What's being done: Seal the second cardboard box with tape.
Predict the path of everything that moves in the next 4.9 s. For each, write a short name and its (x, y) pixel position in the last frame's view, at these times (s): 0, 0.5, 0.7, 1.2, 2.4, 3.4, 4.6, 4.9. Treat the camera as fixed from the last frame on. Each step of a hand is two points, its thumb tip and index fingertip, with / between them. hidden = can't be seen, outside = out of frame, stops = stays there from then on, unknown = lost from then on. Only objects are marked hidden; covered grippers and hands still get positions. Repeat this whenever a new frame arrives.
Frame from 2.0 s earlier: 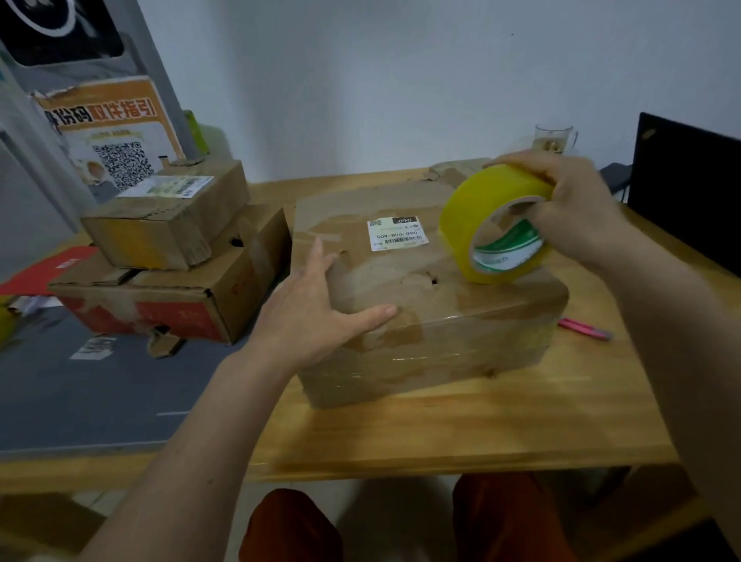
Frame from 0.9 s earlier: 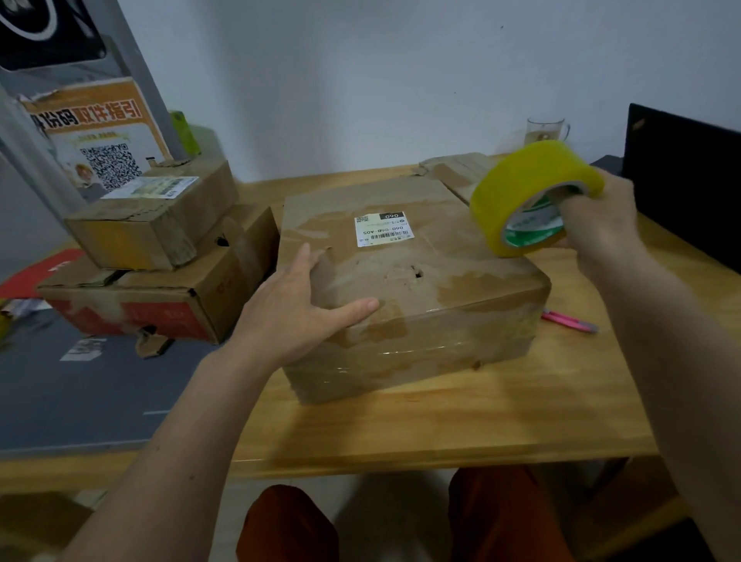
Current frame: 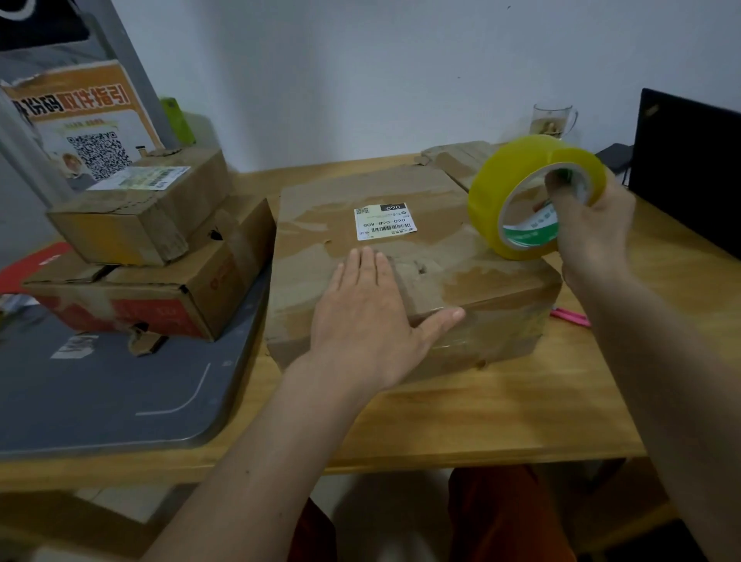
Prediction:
large brown cardboard box: (411, 272) (411, 272) (411, 272) (411, 272) (393, 275) (345, 236) (322, 226) (360, 225)
yellow packing tape roll: (536, 197) (531, 200) (531, 200) (526, 202) (565, 221) (523, 25) (461, 120) (428, 79)
left hand: (462, 307)/(379, 242) (500, 330)/(450, 242) (447, 341)/(383, 253) (513, 321)/(442, 232) (355, 267)/(321, 234) (341, 84)/(330, 18) (200, 132)/(176, 61) (242, 247)/(222, 195)
right hand: (553, 167)/(557, 162) (542, 188)/(550, 167) (543, 190)/(552, 168) (540, 196)/(547, 171) (538, 248)/(513, 245) (561, 8)/outside (423, 163)/(410, 172) (413, 118)/(421, 121)

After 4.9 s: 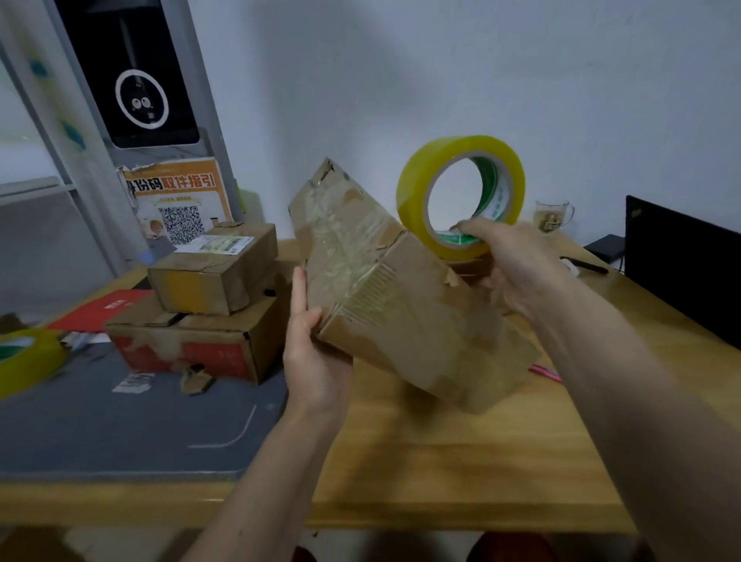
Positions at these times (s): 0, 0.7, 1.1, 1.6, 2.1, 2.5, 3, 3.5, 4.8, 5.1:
large brown cardboard box: (405, 295) (403, 335) (412, 330) (422, 334) (443, 353) (443, 340) stops
yellow packing tape roll: (461, 198) (390, 262) (417, 265) (396, 270) (394, 307) (436, 302) (434, 303) (433, 306) (403, 289) (418, 289)
pink utility knife: (548, 373) (548, 373) (548, 373) (548, 373) (548, 373) (548, 373) (548, 373) (548, 373) (576, 315) (505, 302)
left hand: (323, 307)/(301, 266) (375, 358)/(307, 284) (411, 341)/(356, 261) (389, 346)/(355, 283) (404, 364)/(380, 309) (402, 367)/(366, 307) (458, 357)/(423, 317) (454, 390)/(410, 320) (437, 355)/(387, 311) (427, 339)/(408, 329)
right hand: (449, 222)/(454, 224) (411, 263)/(426, 294) (438, 250)/(428, 267) (414, 248)/(417, 267) (403, 284)/(415, 291) (444, 279)/(447, 290) (451, 277)/(454, 290) (455, 279)/(452, 255) (589, 341)/(583, 326) (511, 316)/(497, 314)

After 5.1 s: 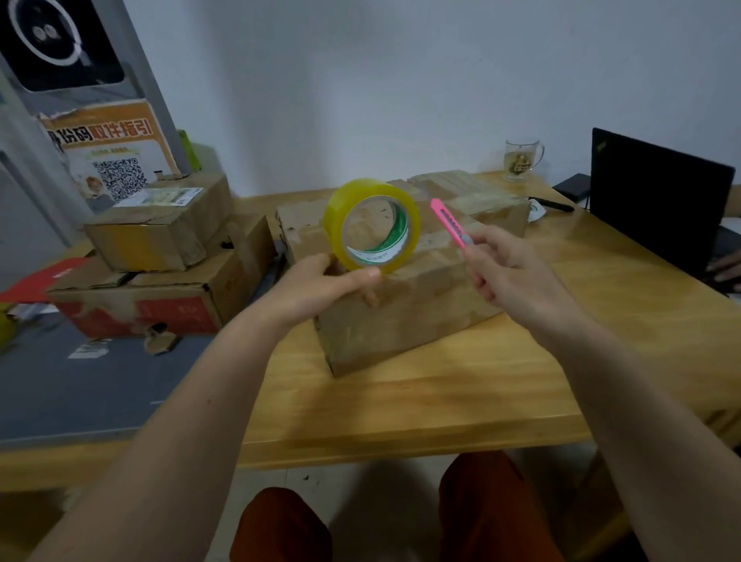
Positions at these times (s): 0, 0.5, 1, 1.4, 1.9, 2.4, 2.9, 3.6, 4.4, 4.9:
yellow packing tape roll: (372, 227) (373, 228) (375, 226) (365, 227) (359, 220) (377, 205) (383, 204) (379, 211) (369, 203) (375, 206)
pink utility knife: (456, 231) (374, 302) (368, 301) (322, 294) (307, 292) (315, 293) (355, 294) (372, 276) (383, 293) (401, 279)
left hand: (382, 275)/(366, 270) (363, 249)/(353, 220) (373, 222)/(357, 202) (355, 232)/(353, 223) (347, 229)/(341, 215) (372, 187)/(357, 195) (365, 179)/(360, 192) (365, 198)/(359, 201) (355, 186)/(363, 215) (358, 194)/(363, 216)
right hand: (463, 245)/(450, 245) (387, 301)/(346, 268) (364, 303)/(339, 266) (357, 302)/(327, 276) (344, 310)/(321, 290) (366, 323)/(319, 280) (391, 331)/(353, 266) (405, 306)/(372, 249) (407, 303)/(357, 265) (418, 289)/(376, 259)

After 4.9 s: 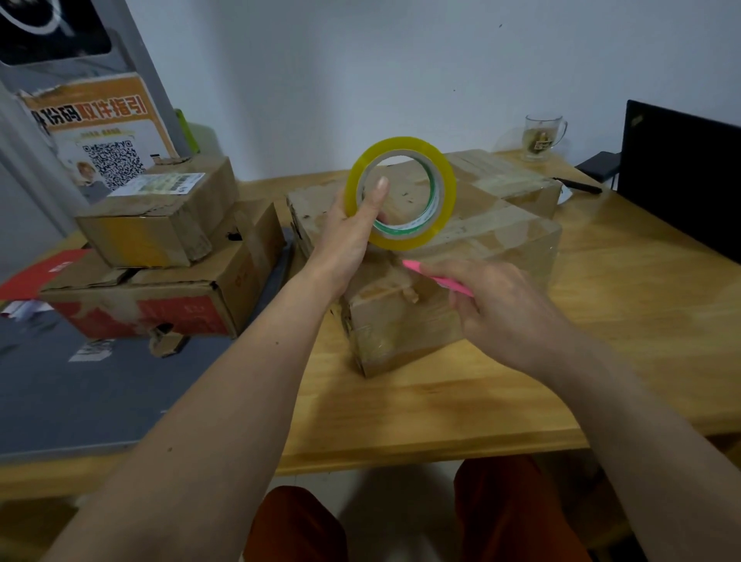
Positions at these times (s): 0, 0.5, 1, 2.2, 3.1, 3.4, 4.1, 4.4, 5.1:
large brown cardboard box: (428, 258) (428, 258) (428, 258) (428, 258) (428, 258) (428, 258) (417, 278) (413, 321) (421, 337)
yellow packing tape roll: (401, 192) (379, 178) (276, 178) (339, 168) (284, 214) (282, 215) (309, 197) (275, 226) (412, 124)
pink utility knife: (441, 279) (460, 277) (430, 238) (595, 254) (562, 307) stops
left hand: (383, 179)/(385, 203) (359, 169)/(386, 197) (261, 188)/(279, 195) (322, 173)/(332, 183) (265, 217)/(272, 232) (260, 215)/(273, 229) (285, 183)/(286, 206) (261, 208)/(282, 227) (338, 145)/(379, 190)
right hand: (454, 287)/(406, 253) (475, 284)/(428, 259) (445, 262)/(427, 242) (597, 291)/(603, 275) (337, 312)/(373, 268) (357, 320)/(381, 287) (543, 224)/(540, 249) (515, 266)/(559, 302) (415, 117)/(411, 117)

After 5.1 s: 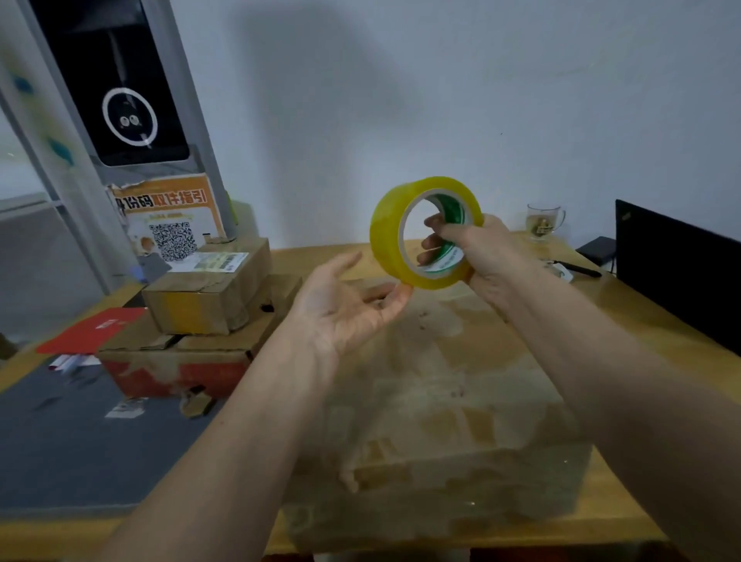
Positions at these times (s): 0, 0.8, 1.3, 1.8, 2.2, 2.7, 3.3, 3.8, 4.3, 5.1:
yellow packing tape roll: (426, 232) (392, 229) (421, 256) (410, 264) (408, 264) (409, 263) (411, 266) (412, 265) (461, 261) (456, 261)
left hand: (367, 248)/(398, 281) (364, 272)/(367, 271) (351, 280)/(348, 283) (359, 286)/(351, 299) (357, 287)/(344, 288) (397, 307)/(374, 281) (408, 317)/(367, 290) (431, 315)/(391, 289) (431, 319)/(386, 288) (497, 319)/(423, 282)
right hand: (429, 227)/(425, 226) (402, 215)/(401, 218) (435, 246)/(427, 233) (426, 247)/(411, 234) (424, 248)/(409, 235) (426, 250)/(411, 235) (427, 253)/(414, 237) (419, 274)/(428, 265) (480, 259)/(473, 257) (465, 260)/(463, 269)

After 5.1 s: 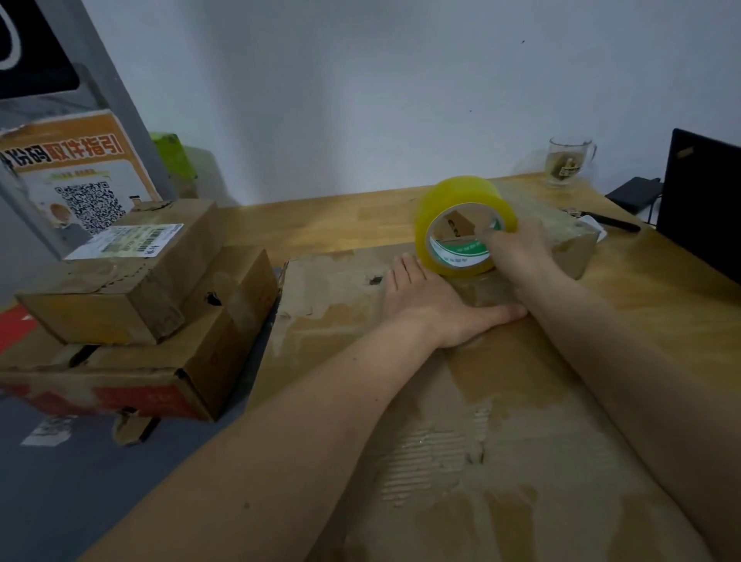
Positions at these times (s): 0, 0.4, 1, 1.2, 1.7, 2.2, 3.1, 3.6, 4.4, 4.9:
large brown cardboard box: (428, 406) (428, 406) (428, 406) (428, 406) (428, 406) (429, 406) (468, 390) (404, 356) (389, 367) (366, 361)
yellow packing tape roll: (465, 227) (518, 221) (532, 226) (538, 226) (548, 271) (538, 272) (511, 92) (327, 70) (364, 74) (480, 68)
left hand: (523, 312)/(421, 254) (521, 315)/(414, 256) (557, 308)/(461, 240) (539, 304)/(460, 240) (541, 291)/(512, 244) (502, 282)/(421, 255) (339, 264)/(314, 289) (348, 133)/(306, 89) (382, 146)/(322, 128) (373, 140)/(325, 130)
right hand: (478, 225)/(476, 238) (533, 207)/(525, 210) (534, 235)/(549, 229) (543, 229)/(547, 224) (538, 287)/(545, 291) (531, 300)/(532, 293) (509, 124)/(540, 109) (358, 88)/(376, 86) (386, 64)/(397, 96) (506, 54)/(499, 39)

